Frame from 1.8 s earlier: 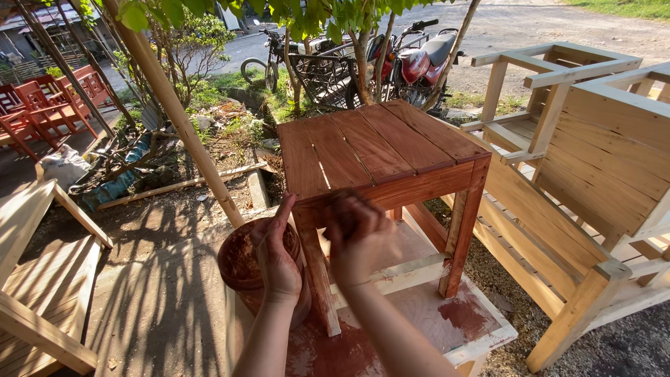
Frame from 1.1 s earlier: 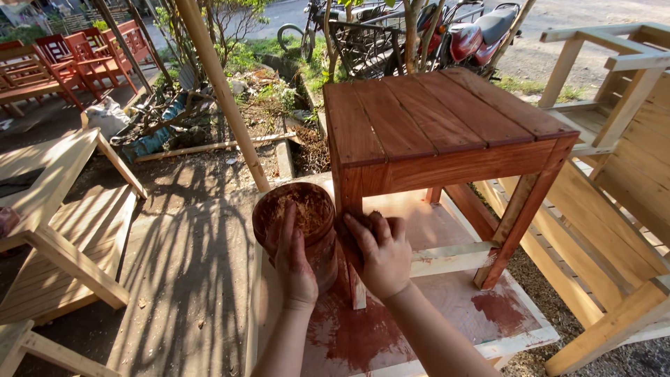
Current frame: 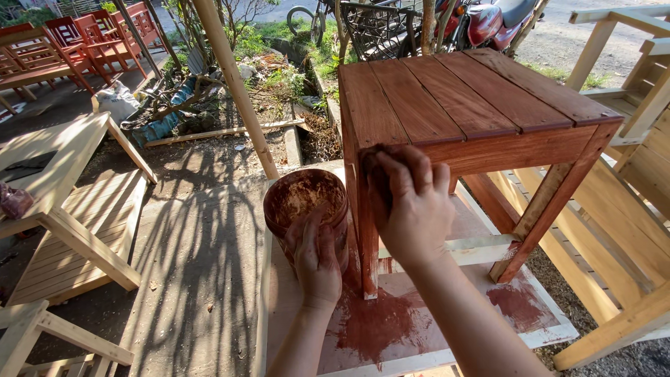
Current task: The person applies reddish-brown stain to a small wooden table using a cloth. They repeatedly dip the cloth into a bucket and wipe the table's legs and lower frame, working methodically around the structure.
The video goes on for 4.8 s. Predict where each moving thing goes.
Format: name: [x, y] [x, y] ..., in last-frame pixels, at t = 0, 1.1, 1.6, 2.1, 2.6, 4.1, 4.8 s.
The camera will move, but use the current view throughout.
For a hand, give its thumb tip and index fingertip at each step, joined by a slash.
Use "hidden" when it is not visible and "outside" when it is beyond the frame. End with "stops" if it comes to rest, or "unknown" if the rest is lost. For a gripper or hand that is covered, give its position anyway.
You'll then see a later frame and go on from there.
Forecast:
stain-soaked brown cloth: [383, 183] [385, 271] [397, 296] [394, 304] [407, 312] [392, 271] [386, 302]
left hand: [328, 228]/[325, 208] [319, 256]/[316, 240] [327, 262]/[323, 245] [334, 278]/[330, 263] [331, 284]/[331, 273] [325, 280]/[324, 269] [327, 285]/[326, 274]
right hand: [374, 183]/[381, 159] [380, 273]/[378, 250] [387, 297]/[376, 273] [387, 314]/[391, 278] [389, 320]/[367, 302] [401, 288]/[381, 266] [390, 320]/[364, 303]

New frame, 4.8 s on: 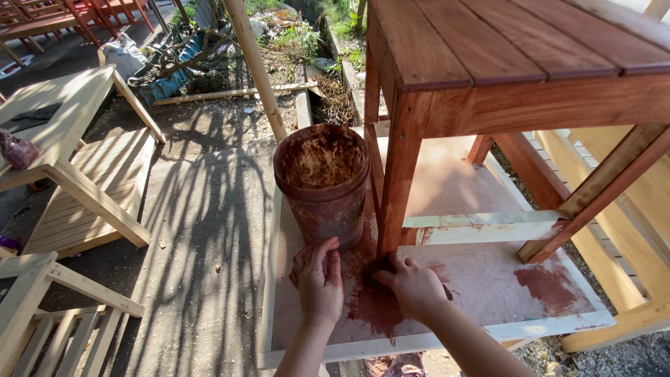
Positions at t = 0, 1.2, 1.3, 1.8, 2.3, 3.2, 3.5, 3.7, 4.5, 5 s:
stain-soaked brown cloth: [398, 274] [434, 250] [471, 251] [578, 240] [453, 245] [529, 258] [568, 248] [528, 247] [491, 277] [538, 276]
left hand: [337, 254]/[337, 242] [397, 258]/[396, 239] [395, 260]/[394, 241] [360, 252]/[359, 235] [345, 253]/[345, 238] [376, 248]/[375, 232] [379, 246]/[377, 232] [368, 249]/[368, 235] [498, 283]/[490, 258] [485, 249]/[475, 229]
right hand: [400, 292]/[374, 274] [431, 267]/[420, 250] [464, 264]/[453, 244] [587, 234]/[642, 235] [429, 248]/[481, 239] [521, 268]/[538, 248] [579, 230]/[618, 248] [540, 232]/[574, 247] [506, 268]/[505, 259] [554, 260]/[537, 252]

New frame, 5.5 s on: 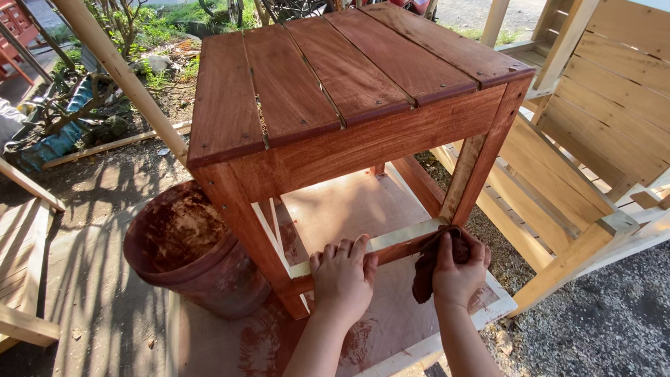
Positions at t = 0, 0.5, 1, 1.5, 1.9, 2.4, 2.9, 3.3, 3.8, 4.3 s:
stain-soaked brown cloth: [437, 260] [390, 284] [454, 256] [466, 256] [397, 282] [436, 260] [429, 278] [432, 279] [438, 265] [437, 266]
left hand: [373, 256]/[362, 235] [373, 260]/[357, 234] [385, 263]/[362, 237] [379, 265]/[358, 234] [380, 264]/[356, 236] [376, 268]/[356, 236] [382, 267]/[357, 237] stops
right hand: [446, 235]/[461, 233] [396, 260]/[406, 255] [475, 233]/[483, 230] [484, 234]/[490, 236] [413, 259]/[421, 257] [448, 236]/[462, 236] [438, 250]/[445, 248] [452, 247]/[455, 245] [456, 237]/[463, 235] [449, 236]/[454, 236]

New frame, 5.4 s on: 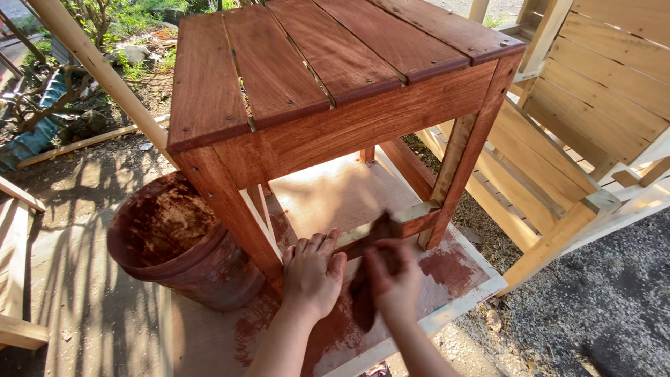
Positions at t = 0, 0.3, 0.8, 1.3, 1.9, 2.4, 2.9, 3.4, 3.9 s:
stain-soaked brown cloth: [374, 267] [432, 243] [354, 268] [441, 235] [366, 291] [404, 262] [417, 243] [421, 258] [386, 266]
left hand: [347, 249]/[334, 229] [352, 249]/[335, 227] [345, 249]/[336, 230] [344, 245]/[338, 234] [342, 243]/[330, 220] [407, 270]/[391, 237] [394, 222]/[392, 210] [354, 254]/[345, 227] [359, 237]/[357, 235]
right hand: [371, 254]/[377, 247] [452, 213]/[463, 212] [351, 255]/[361, 253] [469, 204]/[470, 209] [380, 257]/[374, 257] [420, 250]/[405, 230] [485, 214]/[399, 220] [424, 244]/[421, 230] [360, 261]/[387, 252]

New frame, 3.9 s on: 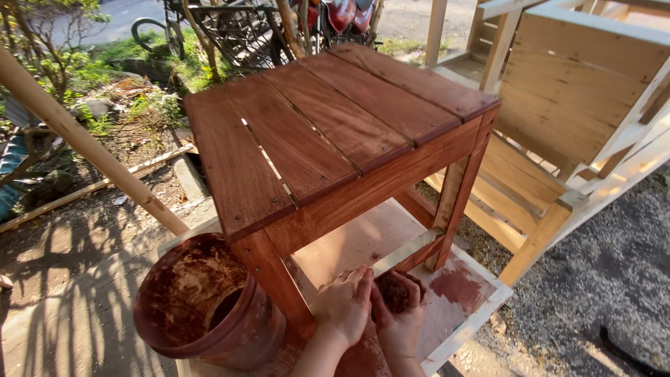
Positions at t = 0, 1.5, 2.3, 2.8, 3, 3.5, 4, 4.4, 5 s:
stain-soaked brown cloth: [396, 292] [433, 271] [389, 250] [360, 257] [433, 217] [350, 285] [480, 244] [417, 278] [342, 352]
left hand: [369, 269]/[363, 265] [367, 275]/[362, 260] [300, 325]/[287, 306] [297, 317]/[279, 291] [301, 313]/[291, 295] [302, 305]/[292, 292] [305, 303]/[293, 290] [307, 306]/[296, 292] [302, 303]/[295, 291]
right hand: [370, 290]/[394, 277] [409, 276]/[419, 257] [379, 268]/[381, 238] [340, 285]/[348, 255] [403, 240]/[421, 205] [339, 303]/[341, 274] [483, 230]/[506, 219] [404, 275]/[430, 255] [354, 376]/[341, 337]

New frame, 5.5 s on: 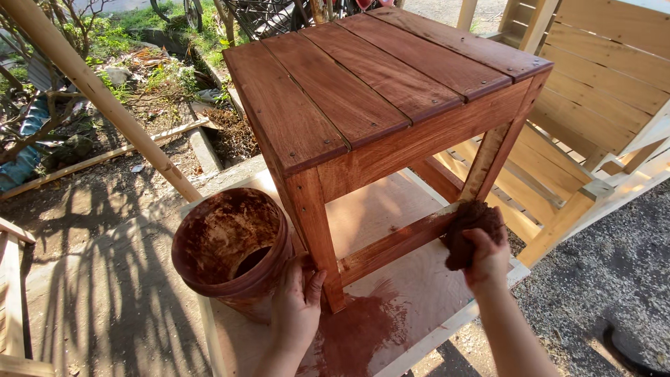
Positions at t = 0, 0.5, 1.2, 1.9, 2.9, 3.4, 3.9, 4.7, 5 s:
stain-soaked brown cloth: [472, 230] [354, 290] [367, 254] [361, 255] [459, 215] [460, 232] [422, 253] [466, 224] [463, 243]
left hand: [324, 270]/[313, 262] [327, 268]/[320, 258] [335, 264]/[323, 249] [333, 266]/[319, 250] [324, 264]/[313, 253] [325, 267]/[310, 251] [322, 266]/[311, 250] [325, 267]/[314, 256] [332, 260]/[320, 255]
right hand: [470, 230]/[494, 202] [347, 317]/[356, 271] [370, 271]/[344, 246] [362, 283]/[346, 243] [464, 227]/[454, 190] [447, 230]/[454, 192] [411, 262]/[404, 217] [450, 226]/[457, 199] [451, 244]/[447, 222]

